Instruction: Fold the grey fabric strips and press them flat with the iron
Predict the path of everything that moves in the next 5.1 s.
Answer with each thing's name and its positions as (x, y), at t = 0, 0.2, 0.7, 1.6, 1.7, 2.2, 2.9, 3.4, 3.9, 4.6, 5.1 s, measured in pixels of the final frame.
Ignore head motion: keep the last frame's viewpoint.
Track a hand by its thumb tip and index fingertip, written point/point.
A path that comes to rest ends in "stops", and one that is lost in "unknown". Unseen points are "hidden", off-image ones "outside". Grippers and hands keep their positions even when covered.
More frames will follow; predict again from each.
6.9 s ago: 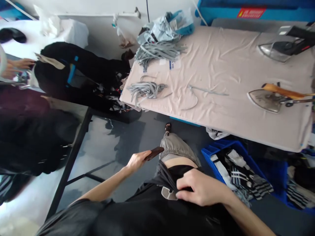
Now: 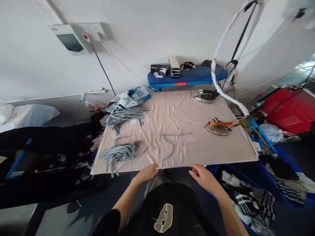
grey fabric strip: (167, 135) (167, 135) (169, 135) (176, 140) (176, 138) (177, 137) (175, 137) (175, 137) (176, 136) (178, 136) (182, 133)
steam iron with wooden handle: (218, 128) (218, 128) (218, 128) (218, 128) (218, 128) (216, 125) (216, 129) (214, 125) (214, 123) (212, 121) (212, 121)
left hand: (158, 170)/(160, 170) (157, 149)/(161, 150) (165, 136)/(163, 135) (169, 138)/(168, 143) (169, 138)/(169, 141) (171, 136)/(170, 135) (192, 144)/(192, 137) (192, 144)/(192, 137) (189, 144)/(190, 138) (172, 136)/(172, 137) (179, 136)/(181, 134)
right hand: (191, 172)/(188, 169) (192, 164)/(190, 163) (187, 135)/(186, 135) (196, 134)/(198, 138) (195, 134)/(197, 137) (209, 121)/(207, 120) (214, 124)/(214, 119) (212, 121)/(212, 118) (213, 120)/(215, 114) (196, 134)/(196, 136) (199, 133)/(198, 134)

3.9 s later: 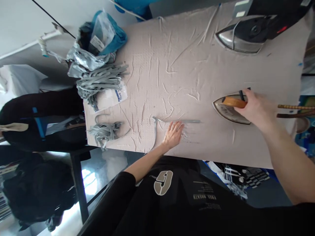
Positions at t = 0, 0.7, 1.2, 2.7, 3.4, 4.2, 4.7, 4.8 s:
grey fabric strip: (163, 121) (165, 121) (170, 120) (165, 119) (164, 119) (163, 119) (159, 119) (158, 119)
steam iron with wooden handle: (233, 108) (229, 106) (229, 106) (229, 106) (215, 123) (207, 123) (196, 123) (191, 123)
left hand: (178, 134)/(182, 125) (158, 120)/(159, 121) (165, 124)/(169, 121) (187, 131)/(194, 124) (187, 132)/(194, 123) (180, 132)/(186, 124) (170, 130)/(176, 125) (168, 130)/(175, 125)
right hand: (233, 104)/(245, 90) (192, 122)/(192, 124) (197, 124)/(196, 122) (210, 123)/(207, 114) (216, 127)/(235, 107) (206, 128)/(218, 108) (195, 128)/(204, 108) (191, 128)/(200, 107)

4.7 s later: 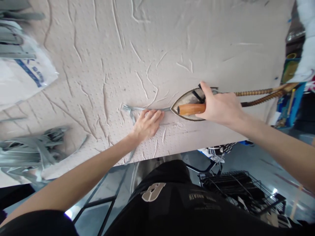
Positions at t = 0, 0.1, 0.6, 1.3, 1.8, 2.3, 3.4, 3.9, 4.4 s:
grey fabric strip: (138, 109) (137, 110) (150, 112) (138, 116) (136, 119) (132, 121) (136, 115) (137, 116) (133, 119)
steam iron with wooden handle: (193, 106) (188, 107) (176, 109) (166, 111) (159, 111) (149, 114) (177, 110) (162, 112) (153, 113)
left hand: (158, 123)/(165, 113) (155, 122)/(163, 114) (145, 122)/(151, 116) (132, 123)/(138, 121) (130, 121)/(133, 121) (127, 125)/(129, 125) (123, 122)/(131, 116) (129, 129)/(138, 117) (129, 130)/(136, 119)
right hand: (193, 113)/(201, 82) (189, 114)/(196, 82) (179, 115)/(184, 83) (170, 117)/(173, 84) (162, 119)/(166, 82) (147, 121)/(151, 85) (176, 114)/(187, 91) (166, 113)/(166, 103) (157, 111)/(157, 109)

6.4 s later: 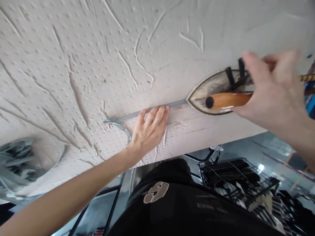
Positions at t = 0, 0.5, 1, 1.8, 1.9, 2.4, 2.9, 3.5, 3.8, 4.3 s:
grey fabric strip: (129, 117) (125, 117) (126, 121) (123, 125) (122, 125) (116, 125) (124, 122) (133, 115) (132, 116) (114, 119)
steam iron with wooden handle: (220, 94) (181, 104) (149, 115) (138, 120) (139, 119) (138, 121) (222, 94) (252, 63) (285, 43) (285, 43)
left hand: (163, 125)/(170, 107) (147, 131)/(150, 114) (117, 130)/(128, 124) (116, 132)/(124, 129) (115, 135)/(125, 129) (110, 145)/(113, 133) (105, 140)/(113, 130) (173, 106)/(173, 101) (173, 106)/(173, 107) (176, 112)/(177, 118)
right hand: (223, 94)/(241, 58) (184, 111)/(195, 69) (157, 121)/(159, 71) (150, 124)/(149, 71) (151, 123)/(150, 73) (146, 124)/(147, 83) (233, 102)/(237, 69) (257, 69)/(274, 46) (258, 62)/(256, 42) (187, 118)/(186, 121)

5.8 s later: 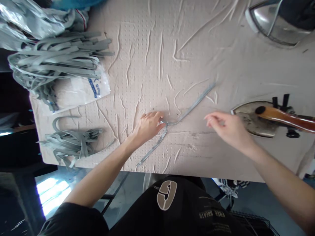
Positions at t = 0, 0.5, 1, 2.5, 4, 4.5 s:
grey fabric strip: (173, 123) (173, 123) (173, 100) (145, 123) stops
steam iron with wooden handle: (259, 118) (259, 118) (259, 118) (259, 118) (237, 125) (219, 124)
left hand: (162, 122)/(163, 118) (167, 126)/(167, 125) (165, 95)/(162, 90) (194, 119)/(195, 116) (197, 117)/(195, 115) (194, 116)/(194, 115)
right hand: (213, 113)/(209, 115) (172, 130)/(170, 129) (184, 106)/(184, 112) (196, 136)/(192, 123) (243, 127)/(263, 104) (225, 132)/(240, 106)

